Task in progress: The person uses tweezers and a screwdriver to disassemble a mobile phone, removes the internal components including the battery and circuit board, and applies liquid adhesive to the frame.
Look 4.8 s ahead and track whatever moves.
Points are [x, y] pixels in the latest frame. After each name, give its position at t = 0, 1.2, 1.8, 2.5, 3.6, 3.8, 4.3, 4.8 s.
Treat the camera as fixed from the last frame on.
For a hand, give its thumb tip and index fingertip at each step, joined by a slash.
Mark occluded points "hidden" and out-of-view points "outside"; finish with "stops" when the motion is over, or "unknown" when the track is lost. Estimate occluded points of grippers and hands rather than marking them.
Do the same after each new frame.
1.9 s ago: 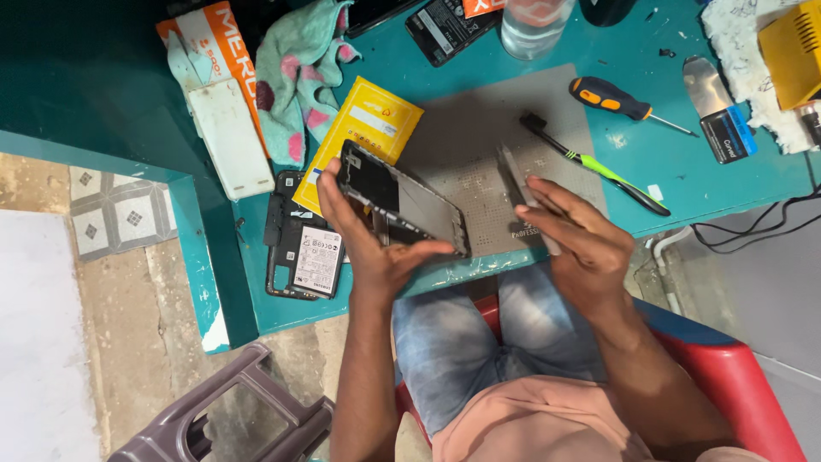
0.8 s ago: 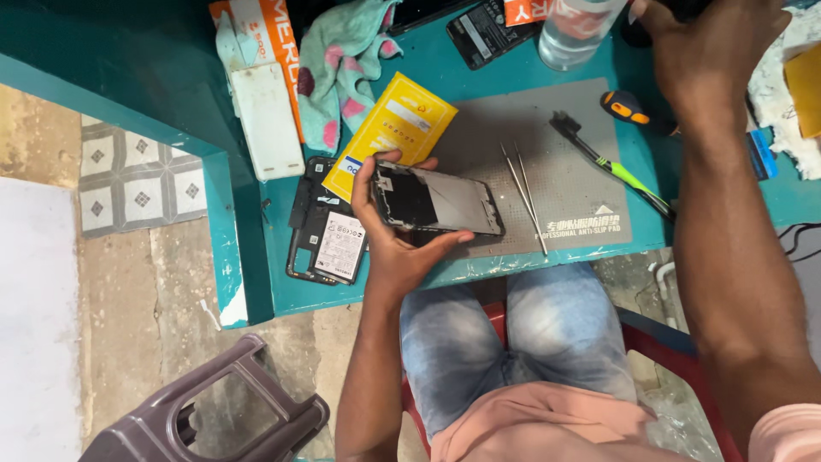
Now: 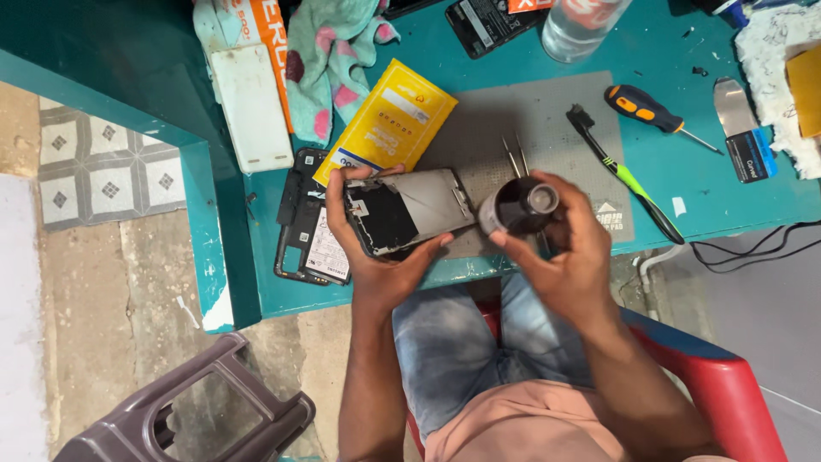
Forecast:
opened phone frame: [409, 212] [410, 221] [430, 225] [431, 224] [417, 224] [415, 225] [413, 224] [406, 222]
dark brown bottle: [518, 208] [546, 127] [534, 133] [532, 128] [537, 133] [537, 135] stops
left hand: [456, 241]/[336, 175] [450, 262]/[317, 185] [472, 262]/[363, 186] [473, 263]/[365, 187] [465, 260]/[332, 195] [465, 261]/[328, 197] [461, 260]/[320, 200] [455, 257]/[312, 206]
right hand: [500, 235]/[538, 173] [553, 160]/[528, 123] [535, 163]/[505, 141] [520, 159]/[497, 140] [529, 155]/[505, 143] [529, 157]/[505, 144] [528, 159]/[505, 148] [524, 161]/[502, 152]

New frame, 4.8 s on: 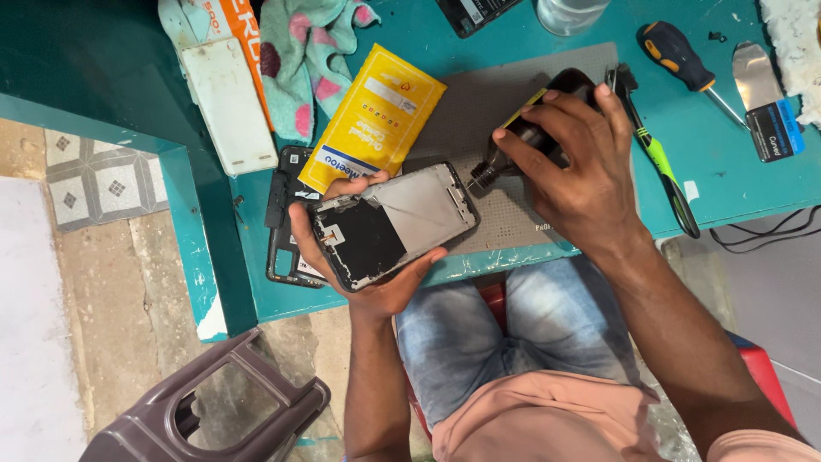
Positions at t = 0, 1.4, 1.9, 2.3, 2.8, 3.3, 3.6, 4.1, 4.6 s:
opened phone frame: [395, 225] [380, 216] [380, 215] [393, 220] [406, 224] [407, 217] [417, 207] [469, 181] [472, 183]
metal tweezers: hidden hidden hidden [612, 181] [612, 181] [633, 167] [618, 184] [712, 175] [659, 218]
dark brown bottle: [535, 130] [536, 131] [538, 131] [611, 90] outside [652, 14] [652, 14] hidden hidden
left hand: [450, 258]/[294, 212] [441, 242]/[274, 214] [441, 240]/[275, 213] [451, 247]/[294, 210] [458, 253]/[329, 212] [459, 252]/[341, 204] [465, 246]/[353, 181] [506, 236]/[454, 152] [506, 233]/[450, 153]
right hand: [525, 150]/[499, 142] [522, 153]/[497, 148] [525, 154]/[501, 144] [576, 118]/[643, 53] outside [629, 163]/[591, 127] [609, 181]/[583, 162] [616, 198]/[617, 166] [583, 236]/[596, 206]

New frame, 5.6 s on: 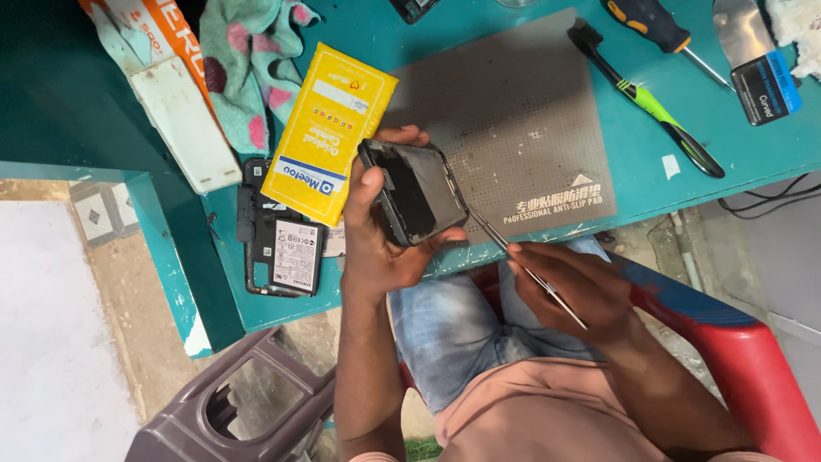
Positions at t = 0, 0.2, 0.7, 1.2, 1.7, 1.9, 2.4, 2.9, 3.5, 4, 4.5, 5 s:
metal tweezers: [527, 267] [529, 267] [537, 260] [542, 256] [546, 254] [545, 253] [535, 256] [546, 259] [554, 260] stops
left hand: [473, 236]/[377, 173] [473, 234]/[381, 171] [470, 225]/[398, 161] [467, 239]/[380, 169] [472, 237]/[386, 169] [473, 238]/[385, 169] [471, 238]/[384, 168] [477, 234]/[396, 163] [476, 236]/[400, 162] [474, 237]/[400, 164] [473, 239]/[397, 164] [474, 241]/[392, 167]
right hand: [517, 262]/[518, 247] [517, 264]/[518, 246] [506, 253]/[509, 239] [503, 249]/[508, 233] [510, 249]/[516, 239] [510, 248]/[515, 239] [499, 266]/[511, 233] [513, 265]/[520, 241] [519, 269]/[528, 245] [518, 268]/[527, 241] stops

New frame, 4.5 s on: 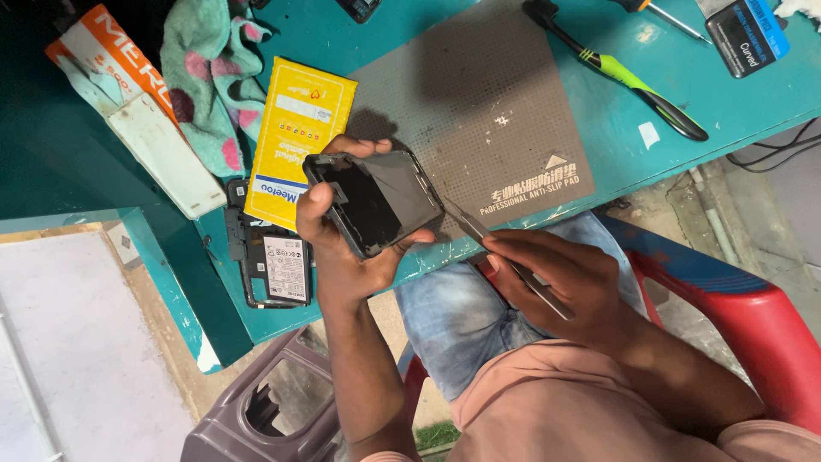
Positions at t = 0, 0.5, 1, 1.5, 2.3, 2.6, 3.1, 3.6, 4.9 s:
opened phone frame: [375, 201] [373, 203] [374, 204] [373, 205] [375, 204] [375, 203] [381, 206] [382, 208] [394, 199]
metal tweezers: [507, 261] [507, 261] [510, 261] [509, 261] [503, 249] [477, 229] [483, 229] [503, 249] [484, 203]
left hand: [440, 243]/[329, 189] [442, 245]/[324, 193] [441, 247]/[323, 196] [441, 247]/[322, 198] [443, 247]/[326, 195] [441, 248]/[328, 194] [442, 248]/[336, 194] [443, 248]/[336, 194] [453, 241]/[352, 180]
right hand: [496, 263]/[494, 236] [494, 264]/[494, 235] [495, 264]/[495, 235] [494, 263]/[494, 234] [490, 256]/[487, 227] [464, 232]/[465, 210] [467, 228]/[466, 209] [487, 250]/[483, 228] [474, 214]/[469, 192]

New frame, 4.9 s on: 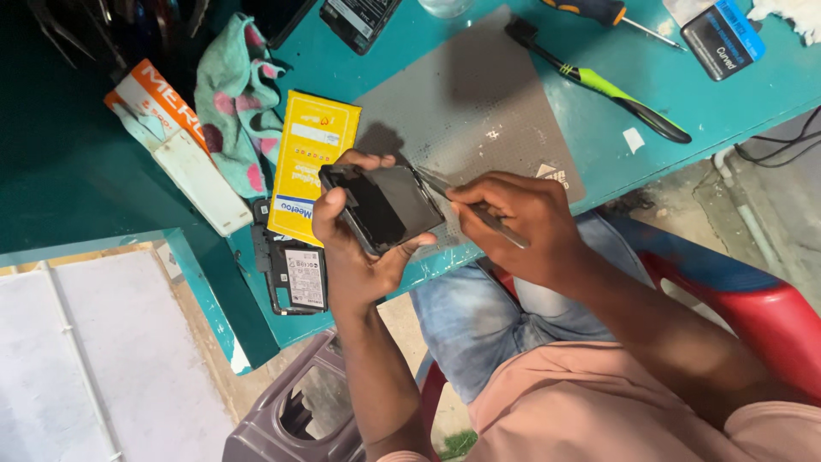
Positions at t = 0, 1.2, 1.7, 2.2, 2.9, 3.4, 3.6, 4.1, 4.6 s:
metal tweezers: [472, 208] [506, 252] [502, 251] [502, 250] [474, 222] [464, 200] [474, 204] [549, 236] [581, 276]
right hand: [464, 218]/[458, 199] [490, 251]/[490, 234] [489, 252]/[488, 235] [485, 251]/[486, 234] [462, 224]/[462, 207] [454, 207]/[447, 183] [461, 206]/[458, 186] [534, 238]/[529, 216] [564, 270]/[582, 262]

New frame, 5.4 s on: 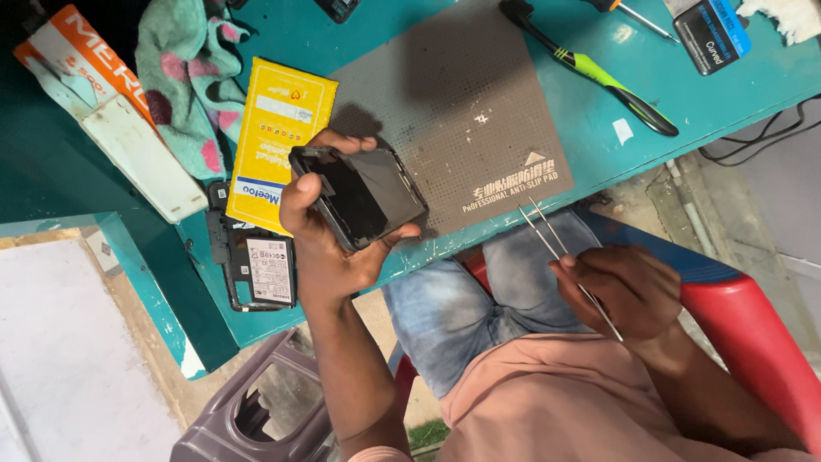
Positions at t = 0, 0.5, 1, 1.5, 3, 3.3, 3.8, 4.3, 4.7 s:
metal tweezers: [571, 269] [637, 281] [662, 227] [664, 214] [599, 262] [587, 267] [594, 278] [649, 273] [515, 232]
right hand: [555, 259]/[576, 273] [603, 265]/[625, 255] [633, 210]/[641, 213] [639, 203]/[644, 207] [591, 243]/[601, 257] [569, 267]/[579, 260] [583, 274]/[593, 279] [600, 257]/[637, 243] [499, 243]/[500, 213]

